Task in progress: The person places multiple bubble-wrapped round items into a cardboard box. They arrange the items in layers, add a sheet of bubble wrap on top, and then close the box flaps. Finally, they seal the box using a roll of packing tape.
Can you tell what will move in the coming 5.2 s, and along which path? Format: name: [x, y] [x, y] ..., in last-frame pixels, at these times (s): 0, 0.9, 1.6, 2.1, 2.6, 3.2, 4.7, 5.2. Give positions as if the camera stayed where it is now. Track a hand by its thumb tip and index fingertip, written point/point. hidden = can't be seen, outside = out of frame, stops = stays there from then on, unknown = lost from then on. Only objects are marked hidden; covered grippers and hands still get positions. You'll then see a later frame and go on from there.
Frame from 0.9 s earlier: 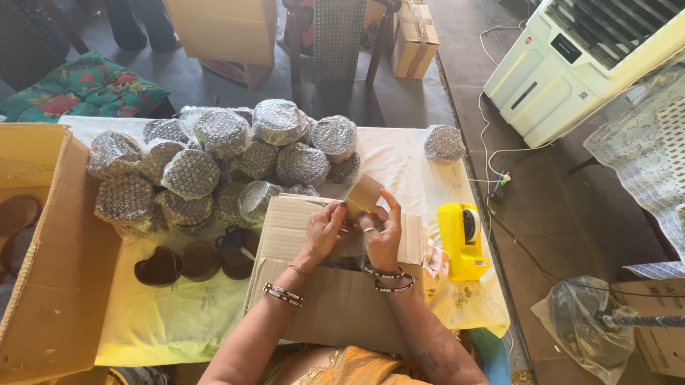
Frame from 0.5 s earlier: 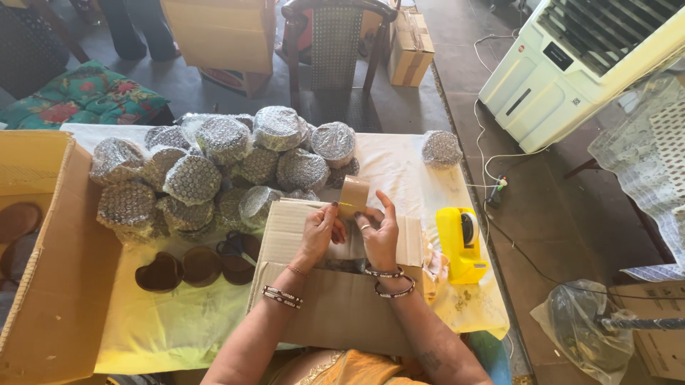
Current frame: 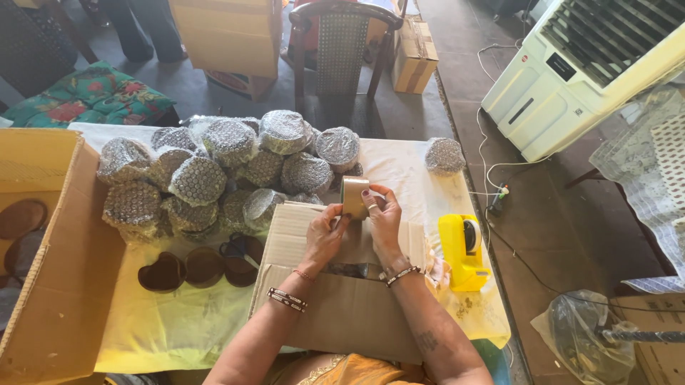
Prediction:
brown packing tape roll: [355, 198] [338, 192] [346, 192] [335, 191] [343, 188] [333, 191] [342, 192] [343, 191]
left hand: [349, 211]/[346, 203] [332, 202]/[335, 206] [342, 210]/[339, 198] [327, 199]/[326, 193] [340, 207]/[339, 201] [327, 200]/[330, 200] [344, 209]/[343, 209] [344, 211]/[344, 207]
right hand: [366, 193]/[369, 186] [345, 209]/[352, 191] [351, 203]/[353, 193] [344, 212]/[345, 201] [352, 200]/[352, 191] [345, 208]/[344, 199] [356, 204]/[355, 201] [357, 203]/[356, 201]

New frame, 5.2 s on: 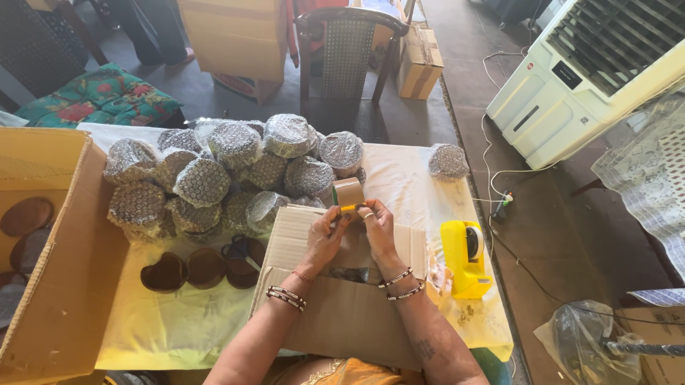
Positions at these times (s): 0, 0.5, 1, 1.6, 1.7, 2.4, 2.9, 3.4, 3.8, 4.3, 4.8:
brown packing tape roll: [348, 196] [348, 195] [335, 193] [338, 195] [334, 195] [339, 194] [335, 195] [334, 194] [336, 200] [342, 209] [353, 202]
left hand: [348, 215]/[348, 212] [348, 216]/[347, 211] [328, 204]/[334, 202] [336, 208]/[338, 204] [329, 204]/[334, 201] [337, 211]/[339, 203] [329, 207]/[332, 208] [330, 207]/[332, 207] [325, 201]/[332, 212] [345, 215]/[326, 184] [335, 210]/[329, 201]
right hand: [362, 208]/[360, 205] [361, 208]/[359, 205] [350, 212]/[348, 208] [356, 216]/[350, 201] [351, 214]/[349, 204] [351, 210]/[349, 198] [347, 214]/[344, 206] [348, 214]/[344, 206] [347, 212]/[344, 208] [360, 206]/[358, 202] [362, 200]/[365, 181]

